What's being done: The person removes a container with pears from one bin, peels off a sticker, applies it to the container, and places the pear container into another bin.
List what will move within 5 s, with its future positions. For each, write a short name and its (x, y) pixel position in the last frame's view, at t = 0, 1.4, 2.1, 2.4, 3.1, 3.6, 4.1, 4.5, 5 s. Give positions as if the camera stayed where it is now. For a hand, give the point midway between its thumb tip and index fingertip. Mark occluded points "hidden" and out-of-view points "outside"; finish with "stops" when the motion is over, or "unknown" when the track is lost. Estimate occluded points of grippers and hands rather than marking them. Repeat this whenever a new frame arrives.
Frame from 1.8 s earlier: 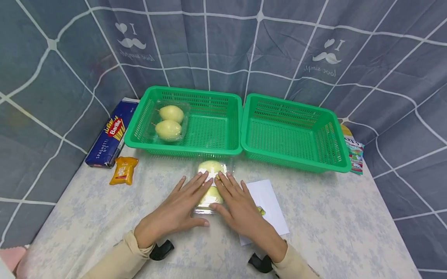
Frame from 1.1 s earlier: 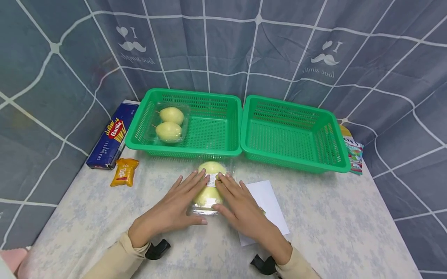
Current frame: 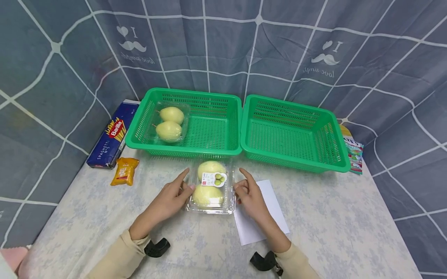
clear plastic container of two pears: (211, 186) (217, 192) (229, 192) (233, 190) (243, 177) (251, 168) (257, 156) (257, 154) (259, 148)
left hand: (190, 177) (194, 184) (202, 188) (205, 187) (215, 177) (222, 168) (227, 156) (228, 152) (233, 143)
right hand: (234, 177) (239, 186) (253, 184) (257, 182) (269, 170) (276, 164) (283, 154) (283, 152) (285, 146)

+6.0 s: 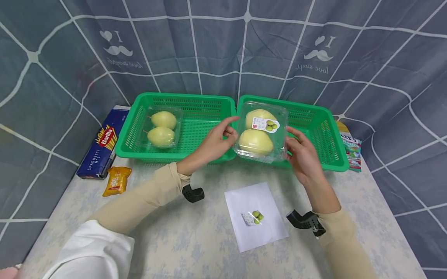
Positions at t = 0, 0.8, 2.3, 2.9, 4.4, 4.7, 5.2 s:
left hand: (236, 126) (244, 119) (253, 137) (256, 145) (254, 147) (224, 128) (167, 114)
right hand: (283, 132) (288, 123) (283, 129) (276, 130) (270, 131) (269, 130) (263, 131)

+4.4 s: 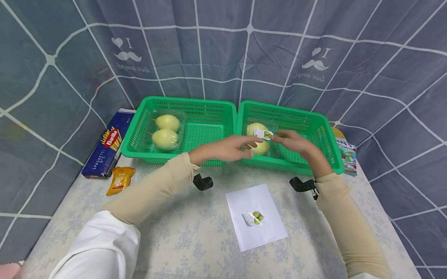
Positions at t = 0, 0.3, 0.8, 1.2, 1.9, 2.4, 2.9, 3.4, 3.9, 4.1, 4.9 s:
clear plastic container of two pears: (167, 131) (167, 131) (168, 131) (167, 131) (180, 131) (192, 132) (196, 132) stops
left hand: (256, 148) (227, 130) (172, 116) (156, 116) (169, 121) (181, 130) (185, 132) (181, 126) (180, 125) (180, 125) (175, 128)
right hand: (270, 134) (269, 133) (264, 134) (256, 133) (227, 131) (211, 129) (206, 127) (209, 129) (212, 131) stops

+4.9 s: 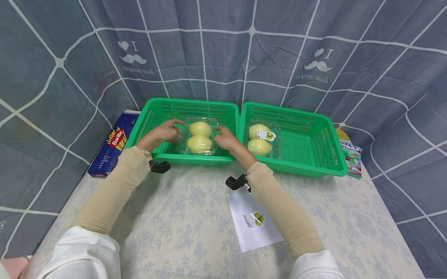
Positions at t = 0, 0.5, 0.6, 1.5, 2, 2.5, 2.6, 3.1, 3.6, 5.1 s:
clear plastic container of two pears: (200, 136) (197, 133) (197, 133) (199, 130) (200, 130) (199, 127) (199, 128) (202, 134) (202, 139) (201, 157)
left hand: (178, 129) (177, 127) (176, 127) (177, 123) (176, 122) (175, 117) (175, 118) (177, 122) (178, 127) (174, 144)
right hand: (215, 133) (213, 129) (213, 129) (216, 126) (216, 126) (217, 123) (218, 123) (222, 128) (223, 133) (224, 151)

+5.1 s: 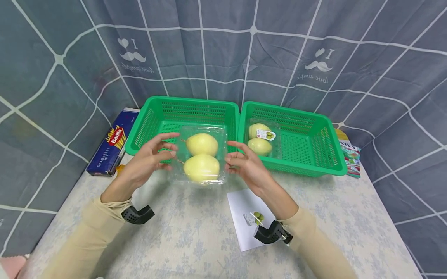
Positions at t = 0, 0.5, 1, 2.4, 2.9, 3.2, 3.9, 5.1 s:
clear plastic container of two pears: (201, 156) (201, 166) (201, 179) (205, 195) (206, 192) stops
left hand: (175, 143) (176, 153) (176, 164) (183, 186) (186, 183) (186, 181) stops
right hand: (224, 150) (225, 161) (226, 175) (226, 192) (226, 186) (228, 183) (249, 203) (250, 210)

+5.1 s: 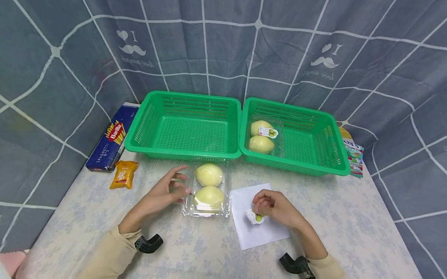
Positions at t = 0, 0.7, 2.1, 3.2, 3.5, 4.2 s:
white pear label sticker: (255, 216) (220, 186) (210, 179) stops
left hand: (186, 177) (208, 178) (199, 175) (195, 181) (203, 183) (195, 178)
right hand: (251, 209) (220, 180) (215, 173) (213, 187) (209, 191) (218, 183)

